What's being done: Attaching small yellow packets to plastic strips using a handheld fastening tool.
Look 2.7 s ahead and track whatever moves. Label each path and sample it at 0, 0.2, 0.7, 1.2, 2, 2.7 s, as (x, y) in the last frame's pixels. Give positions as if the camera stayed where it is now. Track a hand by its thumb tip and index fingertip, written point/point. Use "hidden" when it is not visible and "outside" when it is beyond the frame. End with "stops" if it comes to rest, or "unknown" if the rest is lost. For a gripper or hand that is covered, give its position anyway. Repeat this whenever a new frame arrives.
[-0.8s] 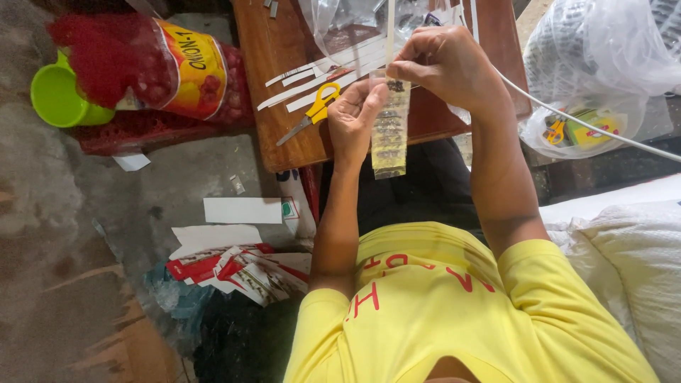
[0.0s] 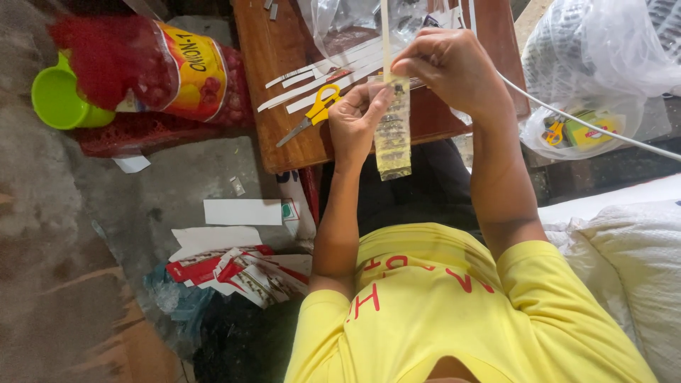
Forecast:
small yellow-tipped stapler: hidden (425, 80) (420, 63) (425, 88) (416, 94) (428, 91)
left hand: (387, 96)/(389, 89) (383, 96)/(384, 92) (386, 98)/(387, 95) (396, 102)/(397, 91) (396, 103)/(396, 92) (401, 104)/(403, 93)
right hand: (392, 66)/(394, 68) (415, 87)/(410, 68) (418, 77)/(424, 51) (402, 110)/(405, 72) (397, 106)/(393, 82) (410, 105)/(405, 74)

